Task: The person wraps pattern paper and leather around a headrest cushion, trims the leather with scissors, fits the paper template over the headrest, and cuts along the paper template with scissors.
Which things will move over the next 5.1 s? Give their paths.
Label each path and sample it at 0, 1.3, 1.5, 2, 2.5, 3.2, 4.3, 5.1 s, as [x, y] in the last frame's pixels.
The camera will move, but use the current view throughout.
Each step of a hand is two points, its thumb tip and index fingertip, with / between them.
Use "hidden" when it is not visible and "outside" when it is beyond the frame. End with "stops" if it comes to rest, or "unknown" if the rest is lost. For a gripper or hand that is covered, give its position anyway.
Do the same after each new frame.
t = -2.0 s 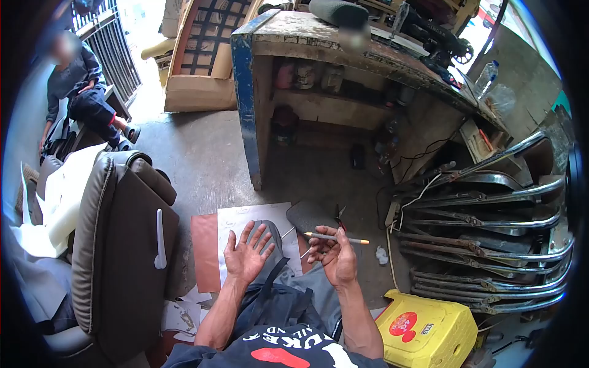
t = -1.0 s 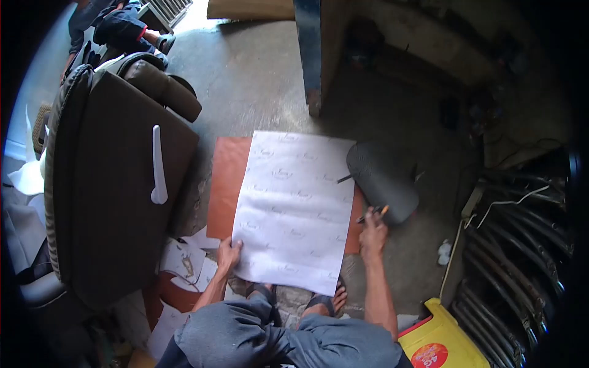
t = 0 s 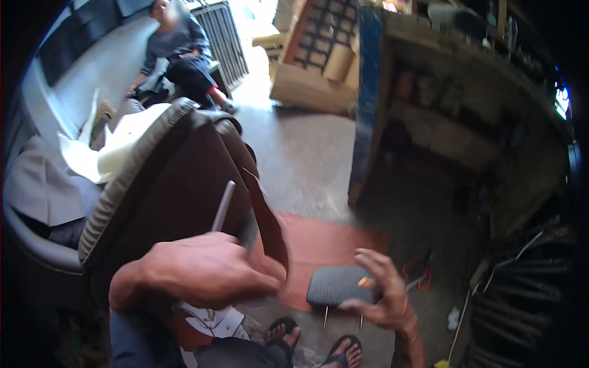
brown leather piece with white printed backing: [270, 235] [337, 213] [350, 242] [348, 259] [352, 260] [354, 259] [353, 263] [365, 259]
pencil with orange end: [368, 283] [458, 228] [427, 262] [405, 287] [403, 295] [412, 299] [394, 300] [369, 306]
left hand: [250, 294]/[258, 289] [293, 87]/[316, 84] [317, 209]/[329, 191] [308, 277]/[308, 274] [302, 295]/[301, 288] [353, 308]/[361, 282] [321, 310]/[327, 284] [344, 305]/[358, 269]
right hand: [344, 305]/[359, 256] [431, 233]/[427, 238] [411, 264]/[407, 267] [389, 293]/[391, 289] [386, 301]/[392, 295] [394, 304]/[400, 298] [386, 302]/[387, 303] [357, 309]/[358, 315]

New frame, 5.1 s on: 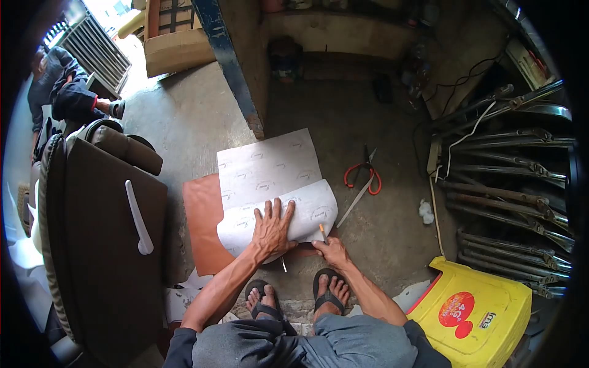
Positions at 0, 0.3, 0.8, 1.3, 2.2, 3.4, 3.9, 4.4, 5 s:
brown leather piece with white printed backing: [274, 193] [276, 201] [360, 218] [247, 219] [257, 229] [244, 225] [240, 225] [235, 228] [250, 227]
grey fabric headrest with metal rods: hidden hidden hidden [266, 228] [265, 223] hidden [238, 249] hidden hidden
pencil with orange end: [324, 234] [341, 239] [433, 266] [272, 194] [280, 237] [253, 243] [242, 252] [307, 215] [307, 227]
left hand: [295, 244]/[289, 202] [301, 256]/[292, 209] [349, 274]/[359, 201] [256, 233]/[227, 204] [258, 221]/[224, 207] [246, 231]/[238, 209] [243, 216]/[233, 213] [216, 231]/[218, 220] [225, 246]/[233, 236]
right hand: [312, 241]/[318, 247] [325, 247]/[331, 258] [397, 274]/[402, 296] [267, 210]/[267, 219] [273, 246]/[277, 229] [254, 256]/[250, 223] [235, 271]/[237, 236] [290, 219]/[300, 201] [292, 246]/[296, 235]

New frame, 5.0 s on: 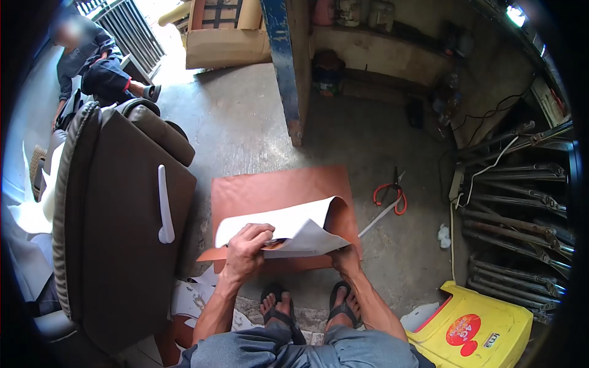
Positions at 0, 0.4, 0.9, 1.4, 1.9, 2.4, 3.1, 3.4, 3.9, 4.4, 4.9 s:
brown leather piece with white printed backing: [285, 230] [275, 252] [272, 244] [274, 233] [279, 221] [280, 223] [284, 231] [284, 226] [279, 207] [335, 202] [426, 173]
grey fabric headrest with metal rods: hidden hidden hidden [285, 256] [297, 231] [294, 240] hidden hidden hidden [281, 207] [237, 195]
pencil with orange end: [343, 237] [342, 244] [312, 259] [322, 234] [356, 226] [312, 233] [356, 228] [346, 236] [367, 250] stops
left hand: [261, 245]/[272, 236] [288, 286]/[291, 279] [284, 275]/[287, 267] [282, 244]/[289, 227] [289, 218]/[287, 199] [292, 223]/[288, 202] [298, 247]/[306, 231] [286, 239]/[301, 228] [251, 234]/[243, 227] [243, 212]/[244, 208] [263, 194]/[251, 172]
right hand: [321, 254]/[325, 244] [335, 251]/[338, 237] [310, 274]/[301, 247] [312, 249]/[310, 224] [347, 214]/[337, 224] [302, 227]/[304, 220] [338, 236]/[346, 232] [331, 242]/[333, 236] [321, 255]/[322, 233] [389, 185]/[381, 188] [453, 168]/[457, 145]

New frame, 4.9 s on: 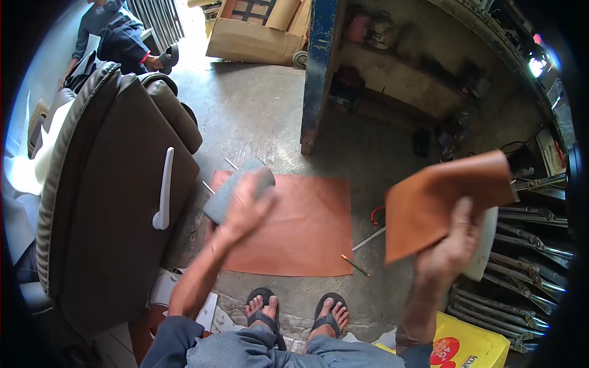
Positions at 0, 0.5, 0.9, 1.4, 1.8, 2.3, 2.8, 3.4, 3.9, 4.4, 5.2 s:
brown leather piece with white printed backing: [442, 202] [386, 217] [287, 277] [274, 250] [273, 262] [274, 263] [273, 255] [279, 254] [287, 255] [280, 253] [277, 260]
left hand: [277, 196]/[267, 172] [298, 231]/[336, 204] [196, 257]/[204, 246] [212, 253]/[220, 247] [211, 286]/[222, 278] [218, 296]/[231, 286] [223, 289]/[226, 284] [320, 242]/[327, 225] [322, 246]/[325, 226] [322, 245]/[323, 225] [212, 255]/[211, 255]
right hand: [467, 201]/[471, 182] [392, 260]/[480, 243] [394, 255]/[396, 246] [336, 238]/[326, 228] [338, 284]/[328, 273] [340, 285]/[331, 273] [335, 267]/[328, 259] [337, 281]/[335, 271] [350, 276]/[355, 267] [334, 262]/[343, 261] [346, 260]/[349, 260]

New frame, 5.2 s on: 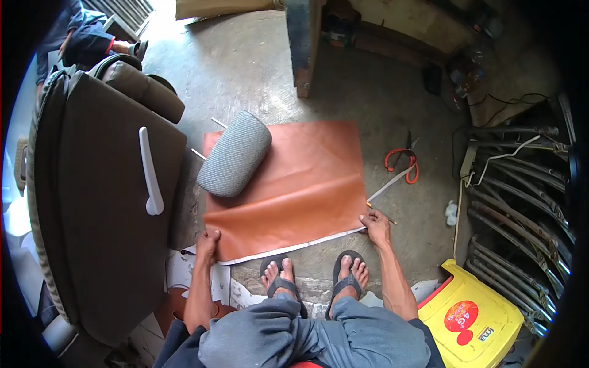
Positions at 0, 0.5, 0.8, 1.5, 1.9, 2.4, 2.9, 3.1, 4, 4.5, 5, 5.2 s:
brown leather piece with white printed backing: [285, 221] [279, 212] [280, 212] [281, 214] [279, 214] [282, 211] [285, 208] [283, 208] [278, 213] [288, 207] stops
long steel shears: [393, 181] [393, 181] [393, 181] [393, 181] [393, 181] [393, 181] [393, 181] [393, 181] [393, 181] [399, 178] [412, 188] [463, 201]
left hand: [217, 227]/[216, 226] [204, 225]/[206, 228] [205, 230]/[202, 227] [211, 228]/[201, 217] [337, 229]/[339, 218] [335, 226]/[337, 220] [341, 228]/[344, 216] [307, 230]/[306, 214] [331, 234]/[334, 218] stops
right hand: [361, 214]/[364, 213] [353, 210]/[357, 210] [354, 210]/[356, 209] [353, 213]/[356, 210] [354, 211]/[357, 207] [396, 164]/[406, 159] [393, 169]/[403, 160] [338, 223]/[336, 207] [393, 184]/[401, 176] [405, 164]/[419, 161] [424, 182]/[426, 177] [465, 209]/[471, 211]

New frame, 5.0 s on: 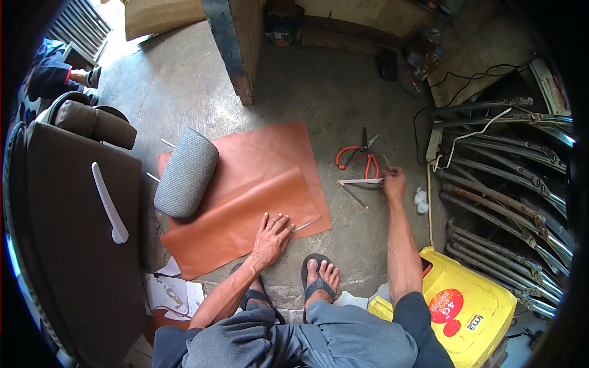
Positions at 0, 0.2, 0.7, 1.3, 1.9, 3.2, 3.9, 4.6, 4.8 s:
red-handled scissors: [359, 155] [359, 155] [356, 156] [327, 260] [328, 260] [318, 246] [312, 247] stops
long steel shears: [373, 181] [433, 186] hidden hidden hidden hidden hidden hidden hidden
right hand: [385, 173]/[388, 167] [436, 194]/[443, 195] [357, 161]/[366, 161] [324, 269]/[332, 263] [327, 265]/[332, 265] [316, 251]/[322, 253] [309, 253]/[319, 256] stops

